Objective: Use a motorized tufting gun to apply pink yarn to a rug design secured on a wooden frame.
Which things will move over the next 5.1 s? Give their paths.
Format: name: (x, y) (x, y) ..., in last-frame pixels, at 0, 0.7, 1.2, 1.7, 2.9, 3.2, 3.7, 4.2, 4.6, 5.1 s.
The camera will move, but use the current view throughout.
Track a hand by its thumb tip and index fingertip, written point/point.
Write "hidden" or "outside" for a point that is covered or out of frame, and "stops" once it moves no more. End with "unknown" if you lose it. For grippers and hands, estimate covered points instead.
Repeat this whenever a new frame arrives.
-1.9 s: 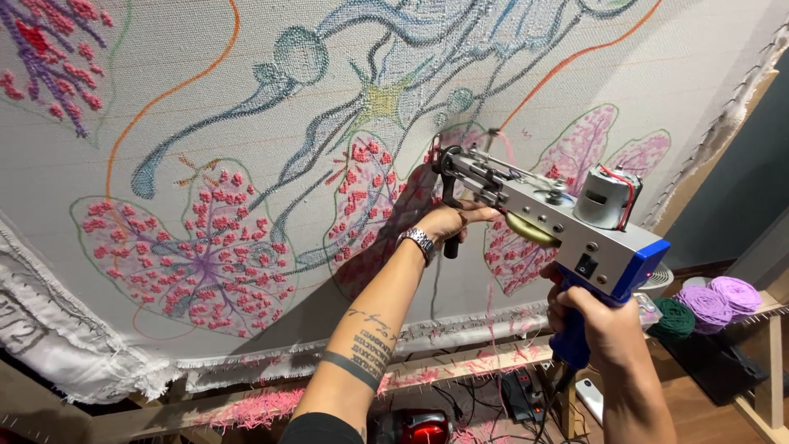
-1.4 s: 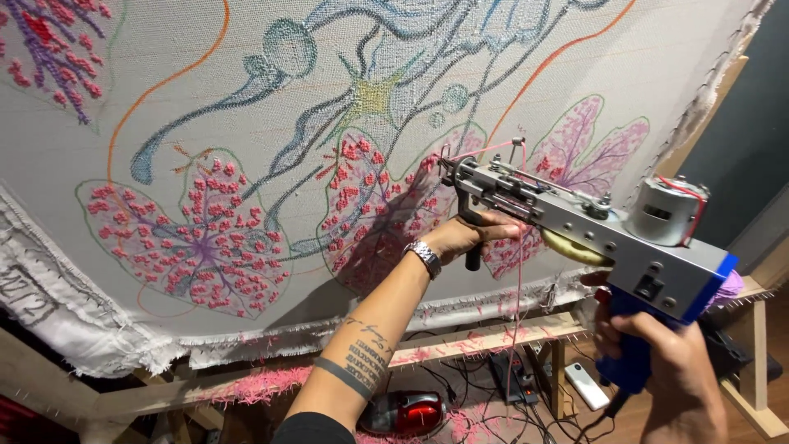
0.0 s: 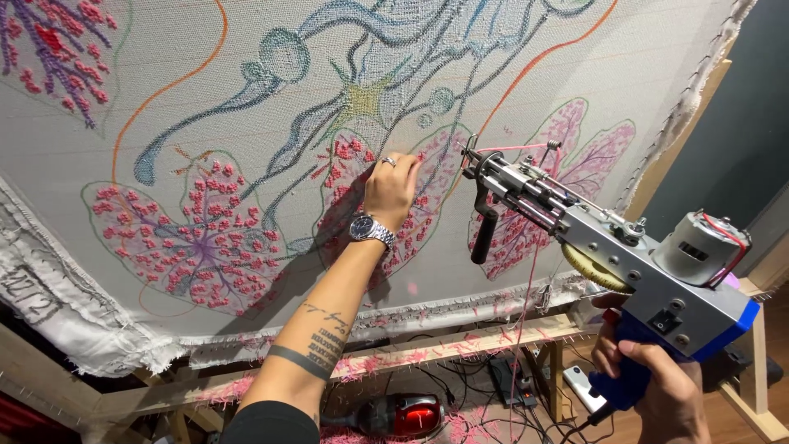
silver and blue tufting gun: (616, 265) (604, 270) (598, 266) (596, 270) (591, 264) (591, 262) (596, 248) (581, 225) (563, 214) (501, 209)
strand of pink yarn: (528, 290) (515, 288) (514, 293) (512, 294) (471, 319) (475, 316) (475, 305) (495, 294) (481, 289) (464, 278)
left hand: (420, 165)/(414, 161) (421, 153)/(418, 149) (422, 159)/(416, 147) (392, 129)/(396, 132) (476, 279)/(486, 282) (484, 273)/(497, 272) (481, 246)/(497, 249) (478, 236)/(490, 233) (469, 231)/(481, 224) (459, 201)/(460, 204)
right hand: (631, 343)/(606, 311) (619, 352)/(598, 319) (615, 350)/(595, 318) (614, 352)/(592, 318) (621, 336)/(588, 313) (625, 337)/(598, 309) (631, 330)/(607, 310) (608, 303)/(587, 280) (585, 291)/(564, 271) (510, 271)/(519, 249)

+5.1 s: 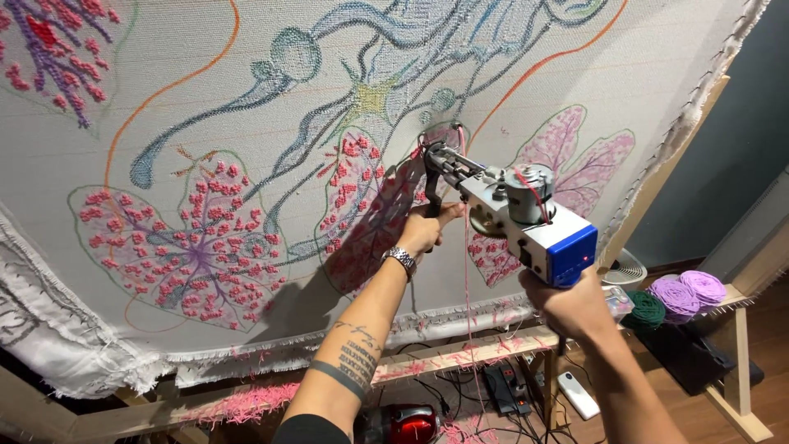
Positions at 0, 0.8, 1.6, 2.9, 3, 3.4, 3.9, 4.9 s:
silver and blue tufting gun: (508, 215) (531, 210) (534, 205) (645, 233) (642, 237) (624, 250) (620, 248) (581, 215)
strand of pink yarn: (469, 284) hidden (473, 287) (557, 277) (551, 281) (513, 303) (506, 306) (505, 285)
left hand: (463, 206)/(462, 210) (468, 207)/(465, 214) (472, 201)/(474, 206) (522, 233)/(544, 211) (516, 233)/(539, 207) (519, 258)/(530, 261) (514, 272)/(519, 271) (499, 203)/(507, 214)
right hand: (523, 276)/(530, 254) (538, 276)/(527, 266) (549, 270)/(548, 265) (673, 325)/(640, 284) (674, 326)/(636, 289) (663, 334)/(628, 295) (660, 331)/(625, 298) (612, 291)/(584, 268)

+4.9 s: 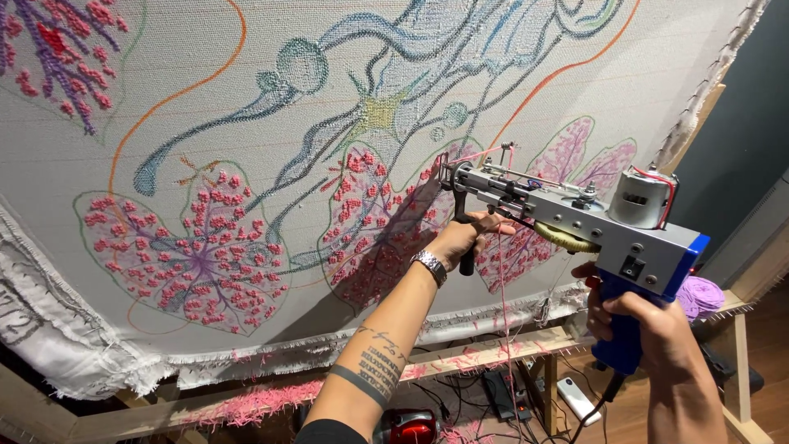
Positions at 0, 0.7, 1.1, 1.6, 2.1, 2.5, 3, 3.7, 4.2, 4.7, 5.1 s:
silver and blue tufting gun: (579, 227) (523, 218) (541, 217) (549, 215) (547, 209) (564, 213) (622, 228) (613, 233) (551, 213) (447, 254) (460, 293)
strand of pink yarn: (504, 296) (494, 288) (502, 287) (500, 284) (499, 280) (508, 281) (530, 288) (530, 293) (511, 313) (441, 289) (527, 133)
left hand: (498, 214)/(506, 226) (475, 206)/(472, 214) (480, 205)/(482, 205) (483, 202)/(483, 203) (480, 202)/(485, 198) (481, 207)/(491, 197) (526, 226)/(539, 232) (514, 228)/(531, 233) (453, 225)/(462, 235) (375, 265)/(364, 281) (380, 297)/(374, 311)
right hand: (611, 303)/(583, 280) (541, 286)/(537, 267) (559, 281)/(550, 267) (570, 280)/(560, 264) (568, 272)/(557, 256) (588, 277)/(571, 256) (661, 311)/(626, 277) (667, 303)/(632, 264) (540, 375)/(547, 381) (605, 192)/(589, 200) (569, 91)/(551, 109)

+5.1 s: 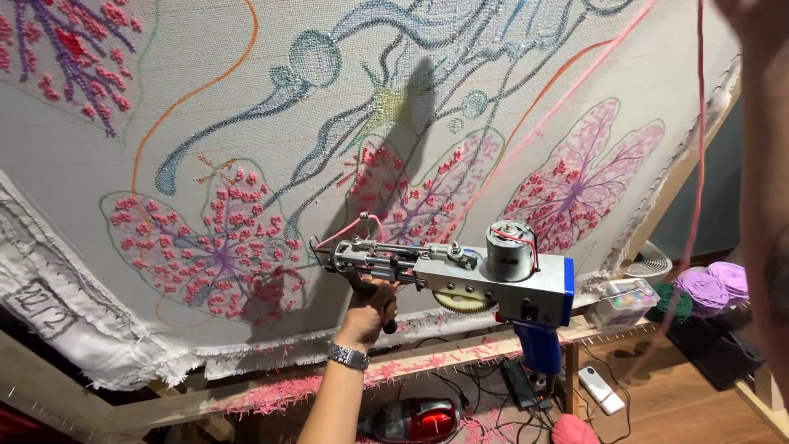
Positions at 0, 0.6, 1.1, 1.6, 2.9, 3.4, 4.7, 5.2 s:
silver and blue tufting gun: (475, 281) (496, 251) (574, 247) (601, 241) (645, 240) (584, 231) (580, 215) (638, 266)
strand of pink yarn: (555, 109) (385, 221) (462, 353) (480, 332) (502, 310) (497, 307) (493, 297) (505, 316)
left hand: (391, 283)/(385, 297) (417, 269)/(431, 274) (476, 264)/(491, 264) (499, 252)/(505, 248) (486, 261)/(484, 242) (467, 243)/(462, 227) (480, 224)/(474, 220) (534, 240)/(540, 244)
right hand: (606, 59)/(583, 81) (608, 278)/(556, 253) (621, 297)/(608, 293) (655, 307)/(630, 294) (665, 306)/(653, 293) (602, 297)/(605, 276) (584, 286)/(594, 278) (652, 340)/(655, 330)

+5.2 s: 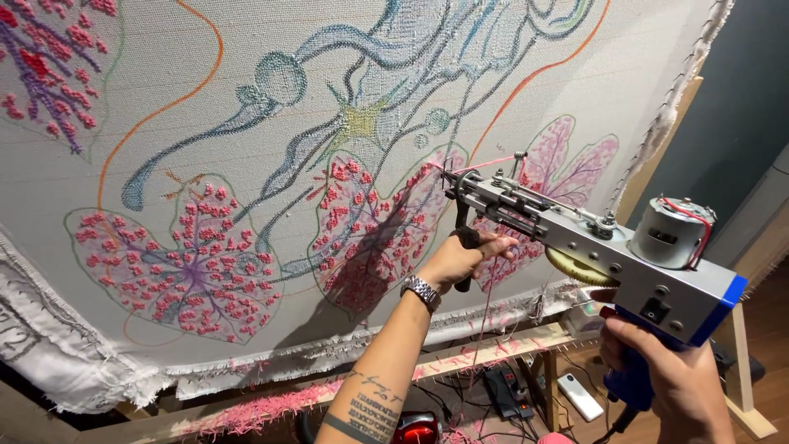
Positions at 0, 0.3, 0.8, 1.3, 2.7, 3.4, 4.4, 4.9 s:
silver and blue tufting gun: (598, 259) (609, 272) (598, 262) (585, 242) (533, 210) (599, 246) (636, 274) (636, 278)
strand of pink yarn: (485, 314) (487, 318) (479, 316) (479, 309) (480, 289) (497, 303) (548, 300) (548, 303)
left hand: (507, 242)/(513, 245) (504, 252)/(509, 251) (489, 245)/(500, 241) (497, 234)/(506, 237) (480, 203)/(481, 198) (511, 234)/(512, 237) (441, 167)/(438, 164) (458, 179)/(444, 172)
right hand: (614, 324)/(617, 316) (623, 336)/(620, 326) (614, 329)/(601, 318) (601, 308)/(603, 310) (544, 269)/(548, 267) (616, 313)/(619, 310) (642, 344)/(624, 332) (640, 347)/(628, 340)

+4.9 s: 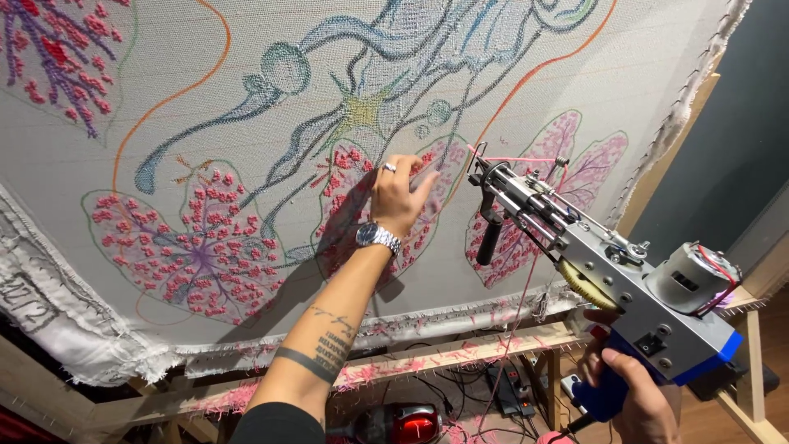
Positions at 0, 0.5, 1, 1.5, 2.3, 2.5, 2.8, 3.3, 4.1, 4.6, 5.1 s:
silver and blue tufting gun: (613, 281) (613, 283) (602, 288) (597, 291) (584, 295) (579, 298) (566, 304) (562, 320) (573, 319) (568, 315) (547, 308)
strand of pink yarn: (523, 302) (518, 306) (513, 308) (508, 309) (492, 315) (485, 316) (478, 325) (450, 346) (453, 346) (456, 351) (441, 351)
left hand: (435, 175)/(421, 167) (424, 177)/(421, 175) (426, 168)/(420, 165) (431, 199)/(415, 193) (417, 202)/(405, 194) (424, 216)/(422, 221) (446, 277)/(443, 256) (460, 298)/(458, 302) (465, 305)/(458, 304) (478, 300)/(469, 298) (462, 294)/(448, 289)
right hand: (610, 352)/(600, 343) (613, 357)/(603, 344) (608, 362)/(598, 342) (600, 363)/(585, 336) (594, 365)/(589, 347) (593, 367)/(592, 353) (583, 372)/(574, 360) (582, 378)/(564, 366) (590, 383)/(571, 378) (591, 382)/(580, 366) (574, 372)/(573, 354)

